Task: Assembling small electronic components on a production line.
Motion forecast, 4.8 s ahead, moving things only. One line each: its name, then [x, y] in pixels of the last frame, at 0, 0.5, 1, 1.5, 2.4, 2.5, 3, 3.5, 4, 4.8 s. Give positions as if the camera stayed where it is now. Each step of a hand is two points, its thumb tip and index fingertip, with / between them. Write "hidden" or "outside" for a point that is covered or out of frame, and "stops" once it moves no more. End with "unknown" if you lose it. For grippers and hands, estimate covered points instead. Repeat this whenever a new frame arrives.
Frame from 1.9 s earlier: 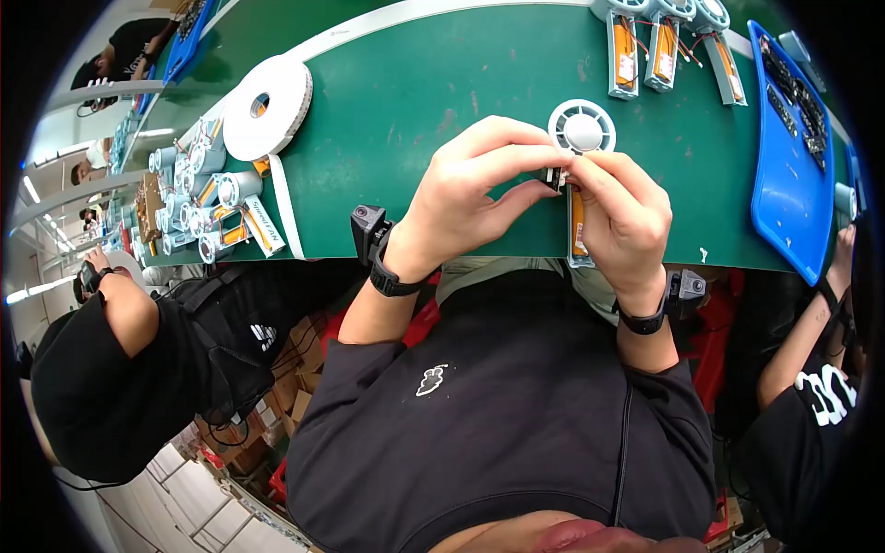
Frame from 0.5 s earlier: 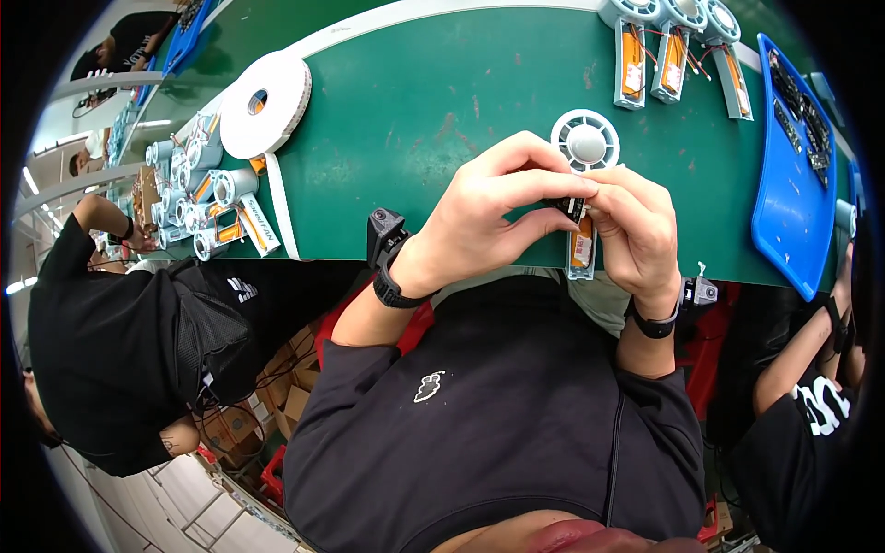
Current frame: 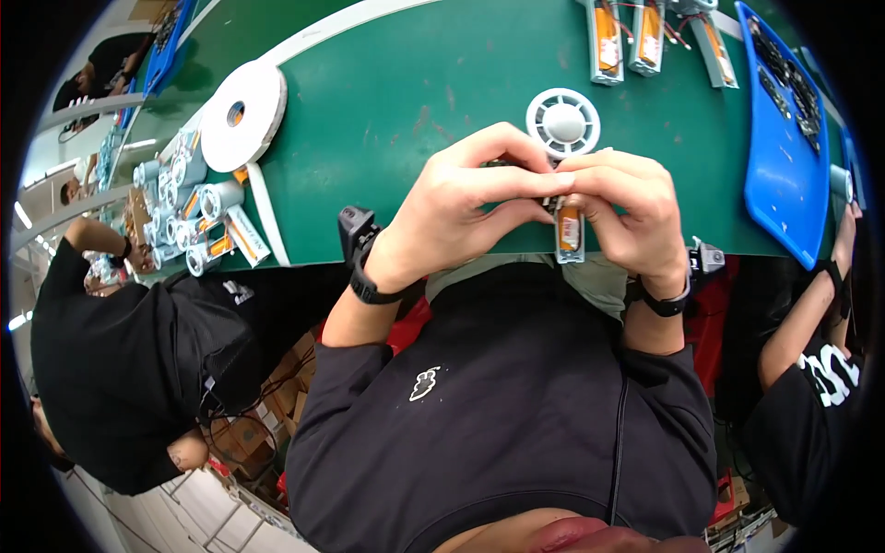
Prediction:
light blue handheld fan body: [566, 155] [566, 155] [566, 155] [566, 155] [566, 155] [566, 155] [566, 155] [566, 155] [566, 155] [577, 191]
narrow black circuit board: [545, 202] [542, 199] [539, 196] [499, 162] [503, 129] [501, 129] [501, 130] [491, 129] [516, 195] [606, 171]
left hand: [533, 218]/[565, 188] [522, 201]/[540, 191] [507, 197]/[525, 177] [500, 194]/[528, 167] [538, 214]/[554, 184] [536, 214]/[554, 187] [536, 213]/[551, 188] [536, 194]/[548, 175] [539, 205]/[550, 159] [580, 185]/[579, 176]
right hand: [569, 194]/[558, 182] [530, 198]/[533, 187] [537, 213]/[547, 202] [557, 191]/[548, 177] [560, 193]/[552, 187] [560, 194]/[553, 188] [552, 202]/[542, 194] [555, 200]/[540, 175] [576, 221]/[580, 212] [619, 190]/[615, 168]

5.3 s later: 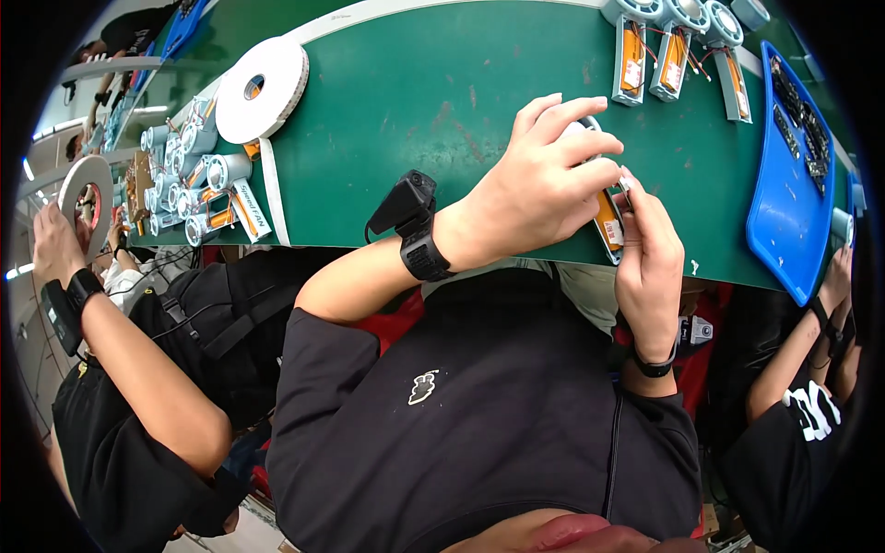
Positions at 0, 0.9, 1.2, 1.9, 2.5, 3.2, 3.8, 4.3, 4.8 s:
light blue handheld fan body: [602, 200] [596, 202] [597, 192] [601, 174] outside outside hidden hidden hidden
narrow black circuit board: [626, 194] [623, 197] [628, 207] [614, 208] outside outside hidden hidden hidden
light blue handheld fan body: [631, 43] [631, 43] [631, 43] [631, 43] [631, 43] [571, 142] [592, 154] stops
narrow black circuit board: hidden hidden hidden hidden hidden hidden hidden [523, 160] [556, 183]
left hand: [594, 189]/[605, 182] [576, 198]/[576, 186] [574, 189]/[575, 171] [577, 185]/[580, 180] outside [604, 126]/[601, 69] [541, 196]/[533, 132] [548, 209]/[567, 154] [570, 187]/[580, 156]
right hand: [634, 215]/[622, 172] [626, 216]/[623, 179] [628, 213]/[630, 173] [622, 225]/[617, 191] [632, 214]/[634, 193] [728, 219]/[724, 208] [803, 180]/[809, 190] [582, 224]/[601, 185] [576, 183]/[585, 173]

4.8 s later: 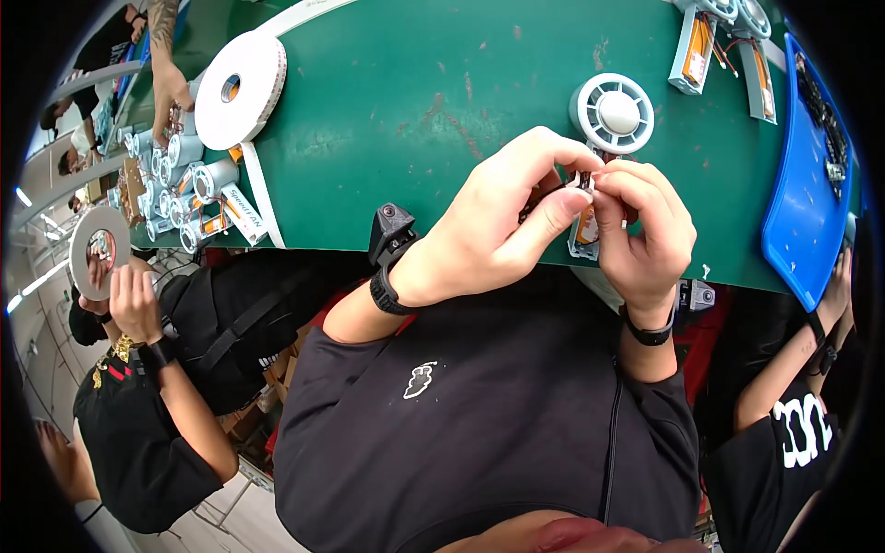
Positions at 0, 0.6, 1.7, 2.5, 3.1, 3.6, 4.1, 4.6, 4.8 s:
narrow black circuit board: [564, 191] [554, 191] [571, 169] [581, 177] [586, 191] [575, 180] [563, 169] [561, 157] [578, 176]
left hand: [580, 197]/[592, 159] [576, 201]/[589, 167] [559, 178]/[593, 142] [569, 185]/[604, 153] [573, 197]/[608, 168] [587, 194]/[618, 172] [548, 181]/[584, 150] [568, 183]/[594, 147] [573, 189]/[598, 149]
right hand: [586, 187]/[597, 179] [596, 172]/[602, 177] [605, 158]/[600, 143] [603, 179]/[599, 163] [606, 184]/[597, 170] [608, 197]/[604, 170] [631, 177]/[627, 161] [603, 172]/[607, 160] [606, 170]/[608, 163]

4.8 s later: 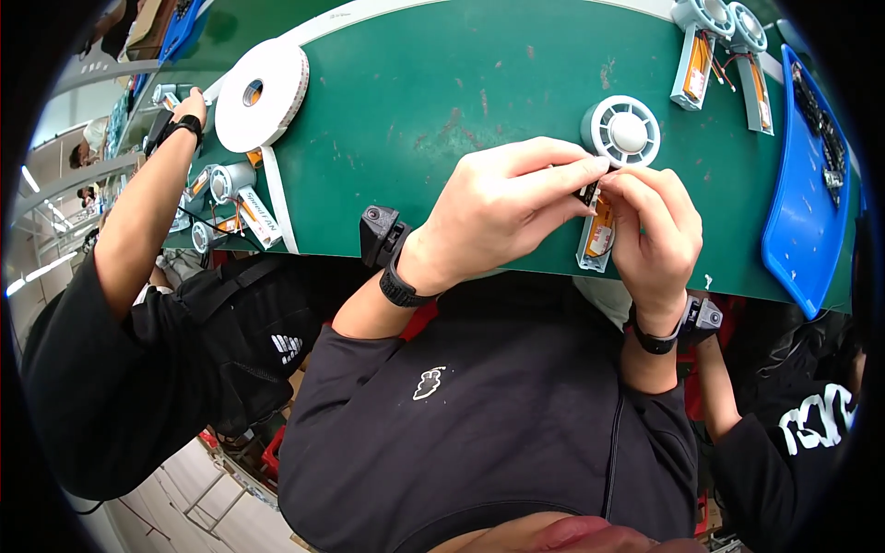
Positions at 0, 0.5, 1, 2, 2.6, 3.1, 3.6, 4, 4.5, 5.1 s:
light blue handheld fan body: [611, 174] [611, 174] [611, 174] [611, 174] [618, 193] [623, 194] [624, 172] [631, 170] [639, 179] outside
narrow black circuit board: [584, 191] [582, 190] [585, 196] [629, 255] [664, 182] [656, 188] [664, 204] [661, 195] [648, 205] outside
left hand: [578, 202]/[601, 165] [588, 212]/[604, 173] [587, 212]/[605, 176] [610, 224]/[620, 200] [617, 187]/[622, 186] [623, 183]/[613, 174] [602, 192]/[601, 177] [595, 178]/[593, 168] [606, 172]/[605, 168] outside
right hand: [610, 185]/[611, 179] [606, 185]/[616, 182] [606, 190]/[615, 185] [618, 235]/[626, 231] [663, 191]/[673, 186] [651, 204]/[648, 180] [652, 203]/[657, 175] [645, 199]/[656, 174] [650, 207]/[650, 176] [677, 214]/[681, 194]

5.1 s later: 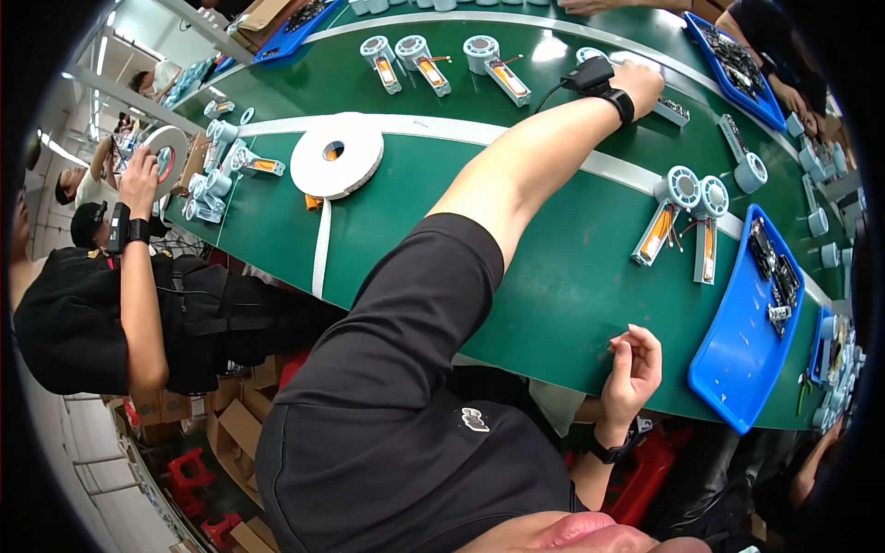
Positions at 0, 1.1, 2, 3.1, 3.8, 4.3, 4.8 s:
light blue handheld fan body: [655, 102] [685, 108] [685, 108] [685, 108] hidden hidden hidden
narrow black circuit board: [671, 108] [705, 115] [705, 115] hidden hidden hidden hidden
light blue handheld fan body: [495, 68] [531, 108] [625, 227] stops
light blue handheld fan body: [590, 58] [576, 101] [655, 218] stops
light blue handheld fan body: [422, 64] [422, 64] [469, 68] [603, 227] [570, 219] stops
light blue handheld fan body: [380, 62] [380, 62] [429, 54] [657, 173] [498, 176] [553, 316] [567, 324]
left hand: [643, 90]/[646, 88] [588, 111]/[571, 70] [491, 71]/[444, 36] [605, 233]/[638, 164] [517, 176]/[515, 139] [544, 351]/[580, 321] [539, 375]/[565, 343]
right hand: [621, 341]/[627, 326] [609, 344]/[611, 337] [594, 338]/[592, 329] [611, 346]/[626, 322] [581, 332]/[584, 320] [641, 251]/[645, 226] [762, 201]/[772, 221]

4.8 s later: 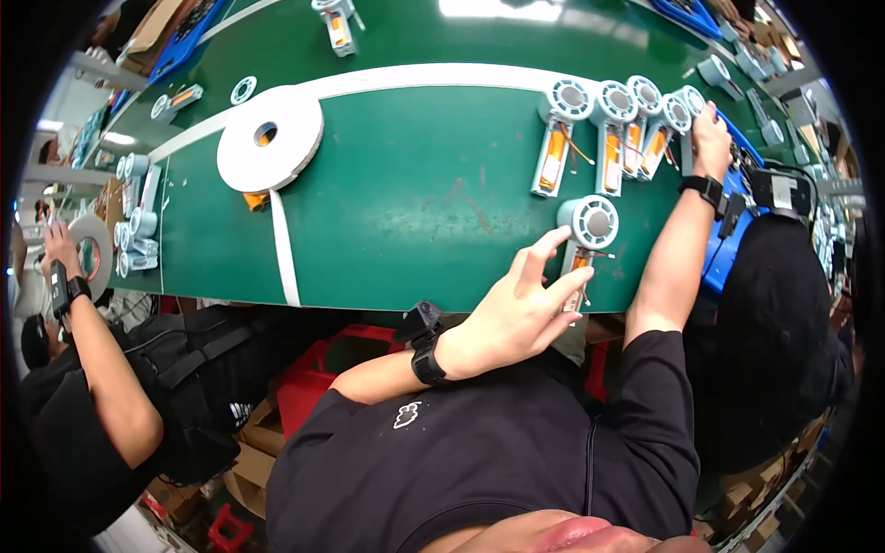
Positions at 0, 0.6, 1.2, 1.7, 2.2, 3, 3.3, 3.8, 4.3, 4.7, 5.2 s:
narrow black circuit board: hidden hidden [527, 251] [406, 173] [410, 182] stops
narrow black circuit board: hidden hidden [536, 253] [542, 265] [547, 274] [560, 278] [560, 287] [563, 258] [569, 260] [568, 264] [568, 269]
left hand: [567, 311]/[589, 269] [571, 311]/[588, 273] [512, 240]/[521, 211] [411, 195]/[409, 187] [554, 279]/[570, 255] [570, 285]/[583, 256] [572, 292]/[582, 274] [567, 271]/[586, 242] [565, 269]/[589, 242] unknown
right hand: [709, 106]/[719, 122] [726, 104]/[730, 109] [542, 272]/[539, 253] [628, 280]/[632, 261] [572, 283]/[578, 262] [584, 261]/[591, 248] [580, 275]/[593, 261] [603, 268]/[612, 255] [590, 257]/[588, 246] [586, 261]/[583, 251] [588, 268]/[589, 256]

